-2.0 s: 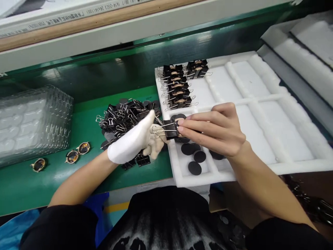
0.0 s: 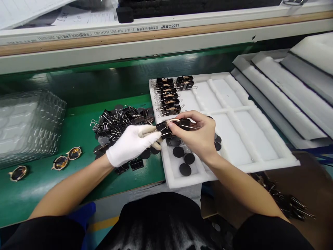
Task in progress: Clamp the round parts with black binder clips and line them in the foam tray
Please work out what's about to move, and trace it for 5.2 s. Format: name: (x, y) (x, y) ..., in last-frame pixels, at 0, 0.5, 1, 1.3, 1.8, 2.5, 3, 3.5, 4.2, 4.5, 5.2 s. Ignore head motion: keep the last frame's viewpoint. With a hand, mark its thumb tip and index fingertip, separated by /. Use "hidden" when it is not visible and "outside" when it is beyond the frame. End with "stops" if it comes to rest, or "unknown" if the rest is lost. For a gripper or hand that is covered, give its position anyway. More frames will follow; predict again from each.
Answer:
gold watch case clamped with two binder clips: (173, 126) (171, 130) (167, 132) (165, 131) (164, 132) (190, 86) (187, 89) (184, 92) stops
round gold watch case: (74, 153) (74, 153) (74, 153) (74, 153) (74, 153) (74, 153) (74, 153) (74, 153) (90, 152) (87, 169) (80, 172)
dark round pad: hidden hidden hidden hidden hidden hidden hidden hidden (164, 135) (163, 137) (157, 143)
left hand: (163, 133)/(161, 140) (160, 137)/(157, 142) (158, 138)/(156, 142) (154, 131)/(153, 141) (155, 136)/(151, 145) (146, 129)/(147, 118) (146, 130)/(148, 120) (73, 129)/(78, 125) (94, 143)/(93, 147) (75, 138)/(80, 139) (92, 167)/(91, 161)
right hand: (169, 123)/(175, 119) (168, 131)/(171, 127) (168, 134)/(168, 125) (170, 134)/(165, 122) (167, 134)/(162, 124) (191, 87)/(190, 87) (193, 94)/(192, 84) (194, 134)/(190, 128) (169, 143)/(159, 130) (165, 144)/(155, 131) (153, 153)/(150, 137)

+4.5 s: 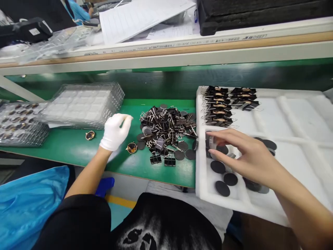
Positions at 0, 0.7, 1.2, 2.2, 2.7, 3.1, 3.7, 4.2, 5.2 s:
round gold watch case: (132, 147) (127, 148) (199, 135) (208, 130) (205, 135) (204, 142) (202, 138) (209, 137) (206, 146)
dark round pad: (211, 143) (204, 147) (200, 138) (209, 131) (206, 138) hidden hidden hidden (204, 146)
left hand: (131, 121)/(132, 123) (134, 147)/(134, 143) (195, 130)/(203, 124) (189, 134)/(197, 126) (204, 151)/(199, 137) (201, 143)/(200, 132) (196, 138)/(195, 128) (187, 144)/(182, 143) (208, 162)/(205, 143)
right hand: (211, 151)/(204, 135) (199, 154)/(195, 140) (203, 140)/(200, 126) (208, 132)/(205, 130) (207, 140)/(207, 136) (209, 144)/(208, 145) (209, 142)/(207, 139) (215, 140)/(216, 139) (212, 145)/(213, 146)

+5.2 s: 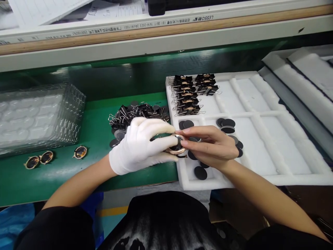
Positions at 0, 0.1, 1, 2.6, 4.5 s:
left hand: (182, 160)/(176, 140) (181, 159)/(176, 142) (176, 141)/(164, 143) (177, 141)/(166, 145) (179, 141)/(167, 129)
right hand: (184, 140)/(182, 143) (185, 140)/(183, 144) (180, 146)/(177, 145) (182, 153)/(179, 148) (184, 153)/(183, 151)

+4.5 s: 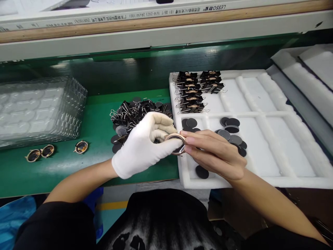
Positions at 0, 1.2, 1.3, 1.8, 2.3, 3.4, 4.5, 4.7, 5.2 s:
round gold watch case: (176, 144) (184, 123) (185, 123) (189, 117) (189, 121) (178, 142) (194, 123) (208, 117) (192, 125)
dark round pad: (176, 147) (185, 124) (185, 123) (190, 117) (190, 120) (179, 144) (195, 124) (210, 116) (194, 125)
black binder clip: hidden hidden hidden (153, 153) (157, 156) (171, 134) (182, 125) (203, 130) (194, 135)
left hand: (183, 138)/(170, 126) (155, 154)/(149, 149) (154, 153)/(150, 148) (150, 153)/(150, 151) (151, 152)/(146, 153) (168, 142)/(145, 141) (152, 113)/(143, 124) (145, 116)/(140, 117) (160, 133)/(152, 131)
right hand: (187, 151)/(188, 149) (183, 128)/(185, 121) (184, 127)/(185, 122) (188, 119)/(189, 118) (189, 124)/(187, 121) (180, 145)/(179, 137) (193, 124)/(193, 117) (211, 110)/(204, 109) (190, 123)/(184, 115)

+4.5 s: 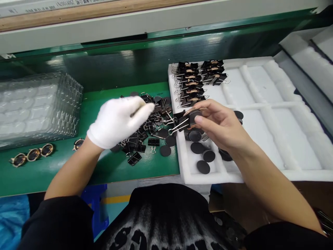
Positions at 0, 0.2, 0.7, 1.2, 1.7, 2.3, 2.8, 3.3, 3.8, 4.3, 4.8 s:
round gold watch case: (194, 118) (209, 110) (191, 120) (178, 143) (178, 151) (194, 130) (192, 137) (192, 135) (184, 129) (245, 76) (228, 74)
dark round pad: (195, 119) (212, 110) (194, 120) (180, 145) (187, 139) (194, 132) (193, 139) (192, 137) (182, 131) hidden hidden
black binder clip: (182, 120) (203, 124) (194, 130) (190, 142) (190, 152) (206, 128) (205, 134) (206, 132) (197, 131) (254, 78) (235, 77)
black binder clip: hidden hidden (165, 129) (175, 128) (169, 146) (180, 137) (182, 140) (179, 138) (173, 128) (230, 79) (218, 74)
left hand: (150, 109)/(141, 120) (142, 112)/(137, 113) (159, 129)/(151, 127) (168, 134)/(151, 135) (172, 160)/(145, 147) (173, 146)/(152, 147) (176, 150)/(154, 149) (172, 149)/(156, 147) (173, 128)/(160, 137) (167, 127)/(168, 119) (166, 130)/(169, 127)
right hand: (193, 118)/(193, 111) (213, 102)/(205, 102) (190, 118)/(184, 109) (178, 149)/(172, 140) (179, 156)/(170, 158) (193, 135)/(187, 123) (192, 143)/(184, 134) (190, 137)/(180, 122) (188, 150)/(188, 96) (226, 89)/(232, 81) (219, 84)/(223, 74)

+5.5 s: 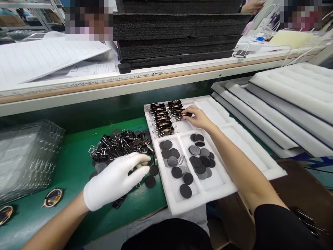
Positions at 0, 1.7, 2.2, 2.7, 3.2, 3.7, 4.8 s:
round gold watch case: (4, 215) (4, 215) (81, 192) (72, 181) (149, 156) (157, 151) (158, 164)
round gold watch case: outside outside (71, 200) (69, 197) (67, 193) stops
round gold watch case: hidden outside outside (23, 214) (50, 200) stops
dark round pad: hidden hidden (194, 157) (193, 153) (150, 155) (160, 150) (162, 164)
black binder clip: hidden (139, 178) (139, 178) (139, 178) (139, 178) (139, 178) (153, 157)
left hand: (147, 167)/(150, 161) outside (90, 193)/(81, 178) (77, 178)/(76, 175) (144, 152)/(153, 146) (146, 187)/(135, 173) (151, 167)/(129, 172)

